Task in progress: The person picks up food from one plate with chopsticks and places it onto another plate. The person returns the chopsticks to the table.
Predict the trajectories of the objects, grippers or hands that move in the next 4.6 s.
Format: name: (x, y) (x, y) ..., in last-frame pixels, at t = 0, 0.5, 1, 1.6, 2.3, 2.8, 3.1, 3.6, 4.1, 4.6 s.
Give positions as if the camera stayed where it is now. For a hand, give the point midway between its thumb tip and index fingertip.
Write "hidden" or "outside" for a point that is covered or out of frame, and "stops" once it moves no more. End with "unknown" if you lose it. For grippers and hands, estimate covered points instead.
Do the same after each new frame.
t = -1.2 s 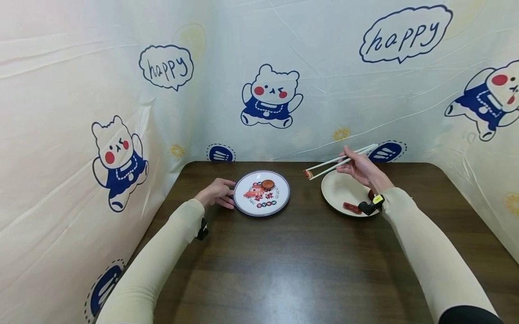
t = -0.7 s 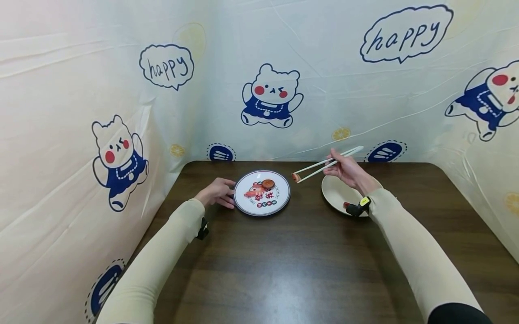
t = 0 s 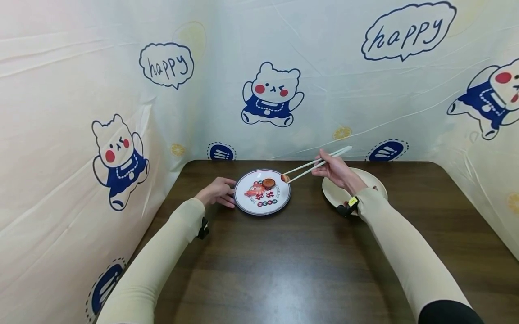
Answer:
pair of pale chopsticks: (317, 163) (312, 163) (306, 167) (302, 169) (299, 171) (297, 170) (296, 170) (296, 170) (297, 168) (299, 167)
striped pork belly piece: (285, 178) (280, 179) (275, 185) (273, 190) stops
right hand: (311, 156) (305, 155) (298, 160) (293, 163) (289, 165) (287, 164) (286, 164) (286, 164) (288, 162) (289, 160)

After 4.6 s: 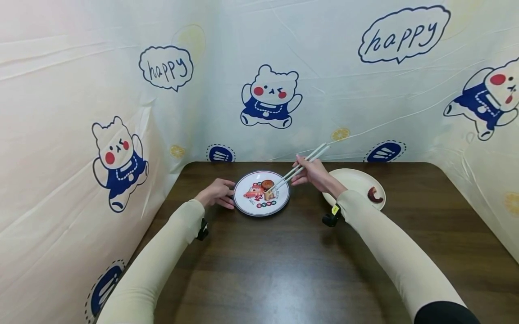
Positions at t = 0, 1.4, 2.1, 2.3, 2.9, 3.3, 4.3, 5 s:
pair of pale chopsticks: (298, 168) (320, 164) (335, 165) (339, 165) (350, 166) (363, 169) (389, 182) (394, 187)
right hand: (288, 162) (310, 157) (327, 156) (331, 157) (343, 158) (356, 161) (381, 173) (384, 180)

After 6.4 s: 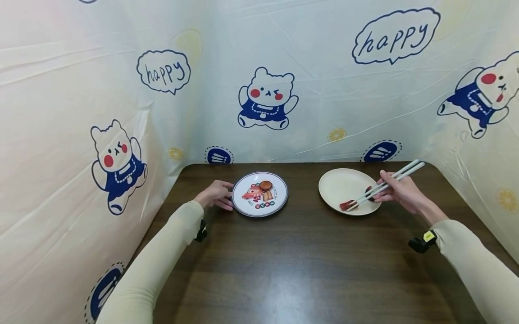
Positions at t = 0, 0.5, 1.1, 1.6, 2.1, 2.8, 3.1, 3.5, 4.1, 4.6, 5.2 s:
pair of pale chopsticks: (384, 186) (385, 182) (385, 175) (383, 173) (382, 170) (379, 178) (379, 180) (378, 184) (374, 183) (371, 181) (375, 177)
red meat slice: (349, 205) (348, 198) (348, 187) (349, 184) (343, 187) (343, 204) (342, 202) (340, 201) (339, 201) (338, 200) (340, 191)
right hand: (374, 180) (377, 176) (378, 168) (377, 166) (373, 165) (370, 171) (372, 173) (369, 178) (363, 176) (360, 175) (366, 171)

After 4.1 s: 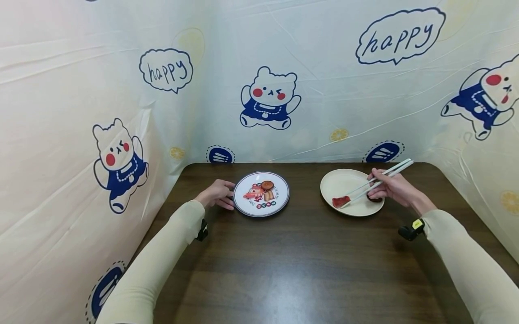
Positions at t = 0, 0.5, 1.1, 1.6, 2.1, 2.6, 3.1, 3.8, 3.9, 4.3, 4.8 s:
pair of pale chopsticks: (376, 184) (374, 182) (378, 178) (377, 172) (373, 168) (365, 165) (358, 163) (338, 164) (336, 163) (326, 166) (314, 167)
red meat slice: (341, 202) (340, 201) (342, 192) (342, 188) (337, 184) (331, 182) (324, 182) (309, 181) (306, 182) (298, 183) (286, 187)
right hand: (365, 177) (362, 176) (368, 172) (367, 166) (363, 162) (356, 159) (347, 158) (329, 157) (327, 157) (318, 158) (305, 160)

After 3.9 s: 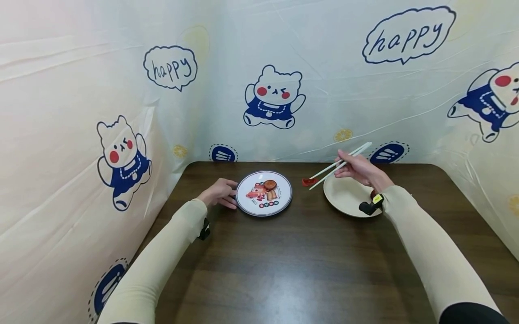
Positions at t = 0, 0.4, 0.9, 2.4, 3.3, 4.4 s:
pair of pale chopsticks: (340, 164) (330, 166) (318, 167) (292, 175) (286, 179) (286, 179)
red meat slice: (310, 182) (301, 183) (289, 187) (264, 196) (257, 200) (256, 201)
right hand: (331, 157) (322, 158) (308, 160) (281, 169) (274, 174) (276, 172)

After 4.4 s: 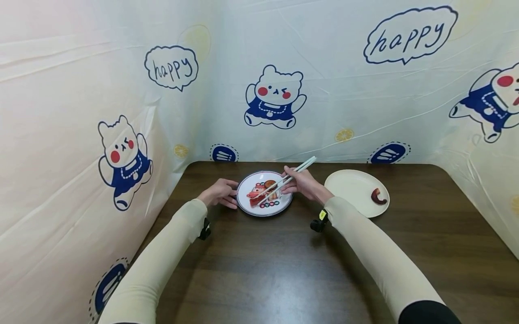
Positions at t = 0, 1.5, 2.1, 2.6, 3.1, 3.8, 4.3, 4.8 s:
pair of pale chopsticks: (287, 179) (308, 171) (319, 170) (329, 170) (343, 170) (357, 174) (376, 174) (398, 181)
right hand: (276, 172) (299, 164) (309, 164) (321, 164) (331, 165) (347, 167) (365, 168) (387, 175)

